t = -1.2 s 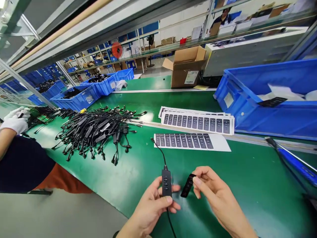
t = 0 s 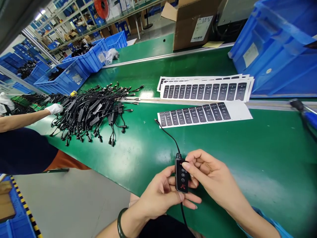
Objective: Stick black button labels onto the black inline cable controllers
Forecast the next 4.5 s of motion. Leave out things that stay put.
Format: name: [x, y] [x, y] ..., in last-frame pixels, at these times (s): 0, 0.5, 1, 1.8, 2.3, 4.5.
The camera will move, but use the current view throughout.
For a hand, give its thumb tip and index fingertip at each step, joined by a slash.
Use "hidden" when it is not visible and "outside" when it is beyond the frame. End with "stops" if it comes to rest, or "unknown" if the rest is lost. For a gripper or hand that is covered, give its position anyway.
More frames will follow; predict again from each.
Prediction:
left hand: [191, 195]/[190, 169] [193, 197]/[191, 170] [191, 195]/[190, 169] [191, 193]/[189, 169] [198, 208]/[191, 181] unknown
right hand: [182, 163]/[187, 166] [184, 163]/[188, 166] [182, 164]/[187, 167] [179, 165]/[184, 168] [172, 189]/[169, 158] unknown

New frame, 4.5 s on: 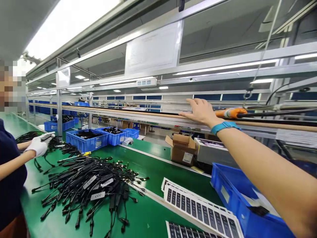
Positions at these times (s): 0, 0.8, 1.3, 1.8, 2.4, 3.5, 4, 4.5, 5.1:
white backing sheet with few labels: hidden [104, 143] [96, 172] [99, 170] stops
right hand: [180, 114]/[187, 105] [125, 147]/[119, 140] [109, 182]/[105, 169] [113, 200]/[114, 195] outside outside outside outside outside

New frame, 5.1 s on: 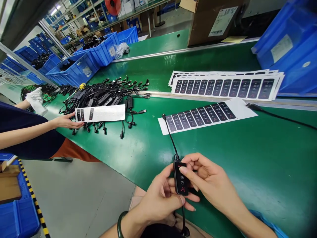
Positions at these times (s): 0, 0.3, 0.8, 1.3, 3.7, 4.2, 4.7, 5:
black inline cable controller: [180, 178] [180, 179] [181, 180] [182, 178] hidden hidden hidden outside
black inline cable controller: hidden hidden hidden hidden hidden [103, 117] [109, 112] [174, 157]
black button label: [182, 178] [182, 179] [182, 181] [183, 179] hidden hidden hidden outside
left hand: [195, 200]/[188, 165] [196, 198]/[188, 166] [196, 199]/[184, 163] [202, 209]/[195, 182] [133, 106]/[130, 101] [107, 119]/[105, 115] [113, 113]/[112, 109] [184, 166]/[181, 150]
right hand: [180, 167]/[182, 166] [179, 167]/[182, 167] [179, 168]/[181, 167] [173, 189]/[172, 154] unknown

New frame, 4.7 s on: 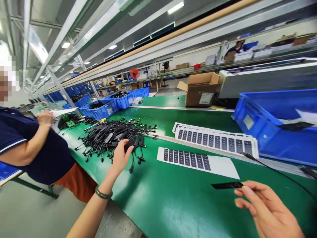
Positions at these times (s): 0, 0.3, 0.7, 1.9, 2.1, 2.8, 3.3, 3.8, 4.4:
black inline cable controller: [129, 145] [184, 192] [199, 208] [199, 206] [200, 206] [200, 207] [200, 208] [200, 207] [201, 210]
black button label: hidden [220, 188] [219, 206] [202, 215] [202, 214] [202, 216] [203, 218] [203, 220] [202, 222]
left hand: [132, 147]/[131, 143] [190, 203]/[187, 191] outside/[202, 208] [209, 237]/[200, 204] outside/[201, 205] outside/[201, 205] [209, 236]/[200, 206] [210, 236]/[202, 209] [206, 226]/[211, 233]

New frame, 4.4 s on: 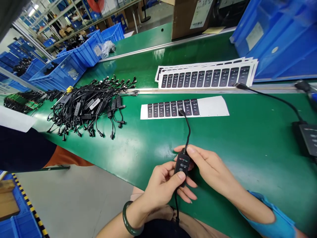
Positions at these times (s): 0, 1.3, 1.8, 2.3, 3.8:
black inline cable controller: [182, 167] hidden hidden hidden [315, 149]
black inline cable controller: hidden hidden hidden [120, 113] [184, 157]
black button label: [195, 107] [191, 112] [198, 115] [209, 120] [185, 155]
white sheet of black labels: [185, 108] [181, 112] [178, 116] stops
left hand: [186, 172]/[190, 172] [168, 137]/[165, 122] [129, 114]/[128, 109] [124, 113]/[127, 113] [194, 176]/[190, 146]
right hand: [185, 148]/[175, 152] [193, 104]/[193, 103] unknown

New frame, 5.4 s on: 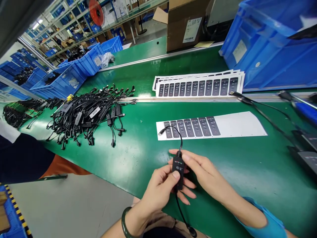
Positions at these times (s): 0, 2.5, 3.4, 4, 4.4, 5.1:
black inline cable controller: [178, 172] hidden outside stops
black inline cable controller: hidden [104, 110] [198, 151] stops
black button label: [178, 172] hidden outside stops
black button label: [213, 126] [216, 140] [204, 152] [202, 152] stops
left hand: [181, 171]/[188, 173] [106, 107]/[110, 105] [210, 171]/[207, 146] [212, 171]/[210, 147] [209, 168]/[206, 145] [215, 174]/[212, 153]
right hand: [180, 154]/[169, 153] [233, 137]/[231, 135] [205, 144]/[208, 142] [202, 144]/[206, 143] [201, 144]/[204, 143] [190, 155]/[196, 133]

